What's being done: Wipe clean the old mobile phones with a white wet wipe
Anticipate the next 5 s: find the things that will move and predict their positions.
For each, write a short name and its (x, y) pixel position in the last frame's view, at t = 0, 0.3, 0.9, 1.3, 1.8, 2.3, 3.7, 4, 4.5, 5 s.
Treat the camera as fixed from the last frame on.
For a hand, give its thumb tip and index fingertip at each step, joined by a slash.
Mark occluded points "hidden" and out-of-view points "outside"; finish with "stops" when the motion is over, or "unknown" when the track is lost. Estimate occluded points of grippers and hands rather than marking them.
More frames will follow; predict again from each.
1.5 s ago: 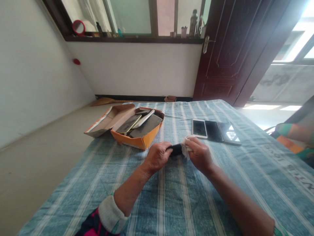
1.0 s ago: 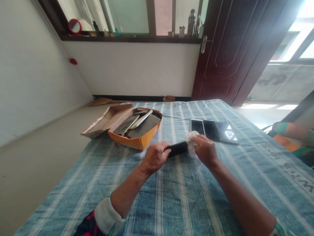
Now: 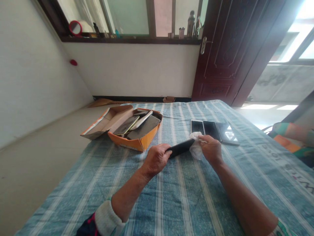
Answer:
white wet wipe: (196, 146) (178, 139) (182, 140) (185, 137) (192, 143) (194, 143) (185, 138) (191, 142) (195, 145) (184, 146)
left hand: (170, 152)/(171, 153) (171, 152)/(172, 155) (172, 152)/(172, 154) (171, 151)/(173, 153) (171, 152)/(172, 152) (170, 152)/(172, 152) (171, 150)/(172, 151) (170, 151)/(172, 152) (170, 150)/(171, 151) (174, 147)/(176, 144)
right hand: (201, 141)/(195, 137) (181, 150)/(173, 149) (183, 150)/(175, 147) (190, 145)/(180, 141) (199, 144)/(190, 137) (201, 143)/(193, 137) (193, 144)/(184, 140) (200, 144)/(191, 136) (196, 142)/(192, 138) (190, 144)/(182, 141)

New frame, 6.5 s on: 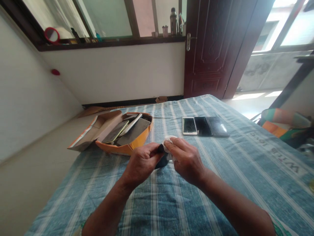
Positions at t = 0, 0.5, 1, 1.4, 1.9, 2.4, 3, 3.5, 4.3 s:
black smartphone: (162, 157) (166, 151) (166, 154) (166, 152) (165, 152) (163, 152) (163, 151) (175, 149) (170, 154)
white wet wipe: (169, 146) (179, 144) (171, 142) (173, 147) (174, 158) (172, 155) (174, 158) (186, 147) (176, 143)
left hand: (166, 153)/(167, 153) (165, 152)/(166, 148) (164, 151)/(165, 146) (162, 149)/(163, 148) (161, 148)/(162, 148) (160, 148)/(161, 148) (159, 146)/(159, 145) (166, 151)/(168, 150) (165, 153)/(166, 156)
right hand: (175, 149)/(163, 145) (183, 140)/(175, 140) (177, 145)/(166, 143) (177, 148)/(168, 143) (178, 155)/(175, 160) (177, 156)/(169, 155) (171, 154)/(170, 156) (191, 147)/(191, 154) (174, 154)/(173, 156)

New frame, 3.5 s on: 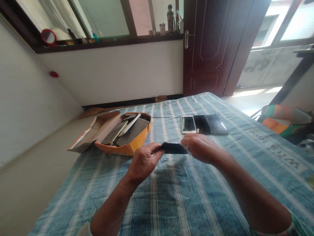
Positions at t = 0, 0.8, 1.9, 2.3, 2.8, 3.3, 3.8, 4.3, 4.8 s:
black smartphone: (174, 148) (169, 154) (170, 152) (171, 150) (172, 150) (171, 150) (171, 150) (171, 149) (170, 147)
white wet wipe: (185, 146) (175, 142) (174, 140) (170, 142) (181, 135) (171, 141) (183, 138) (185, 141) (184, 143)
left hand: (165, 150)/(167, 149) (164, 152)/(165, 156) (162, 152)/(165, 153) (163, 152)/(165, 153) (163, 152)/(164, 152) (163, 152)/(165, 153) (162, 152)/(164, 152) stops
right hand: (190, 146)/(190, 153) (173, 153)/(172, 155) (174, 149)/(170, 146) (170, 151)/(166, 147) (183, 141)/(179, 142) (173, 148)/(170, 147) (187, 140)/(180, 140) stops

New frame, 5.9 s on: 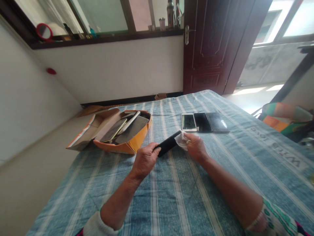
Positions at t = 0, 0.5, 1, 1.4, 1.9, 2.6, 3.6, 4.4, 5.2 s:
white wet wipe: (181, 140) (183, 141) (176, 135) (177, 137) (173, 138) (176, 135) (171, 137) (184, 144) (174, 145)
right hand: (188, 141)/(179, 138) (189, 142)/(184, 146) (183, 140)/(173, 138) (184, 140)/(174, 138) (170, 150)/(165, 148) (180, 141)/(173, 138) (175, 143)/(170, 143) (187, 141)/(184, 143) (178, 138)/(177, 145)

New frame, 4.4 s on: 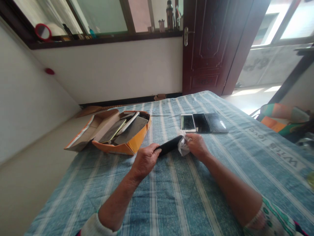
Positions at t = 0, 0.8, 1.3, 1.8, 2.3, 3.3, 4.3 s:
black smartphone: (169, 146) (163, 148) (160, 147) (162, 146) (160, 142) (161, 149) (166, 151)
white wet wipe: (184, 145) (173, 146) (173, 146) (171, 151) (172, 148) (179, 149) (183, 142)
left hand: (160, 150)/(162, 151) (162, 149)/(165, 147) (160, 148)/(162, 147) (160, 147)/(162, 146) (160, 146)/(158, 140) (153, 152)/(152, 155) (158, 154)/(156, 158)
right hand: (186, 141)/(183, 144) (178, 139)/(176, 145) (175, 140)/(172, 145) (171, 151)/(170, 152) (181, 144)/(177, 149) (187, 146)/(186, 150) (191, 141)/(185, 140)

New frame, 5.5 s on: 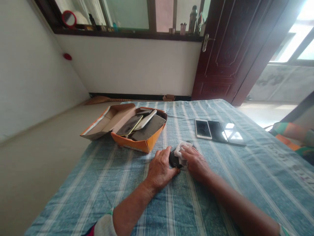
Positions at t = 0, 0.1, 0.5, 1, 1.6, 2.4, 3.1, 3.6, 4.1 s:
white wet wipe: (182, 151) (178, 155) (175, 154) (188, 149) (177, 154) (186, 146) (182, 149) (185, 151) (177, 158)
right hand: (188, 158)/(177, 153) (183, 161)/(173, 158) (178, 163)/(171, 158) (195, 154)/(187, 149) (178, 163)/(173, 157) (190, 151)/(183, 147) (185, 156)/(180, 152) (186, 159)/(181, 154) (178, 170)/(173, 163)

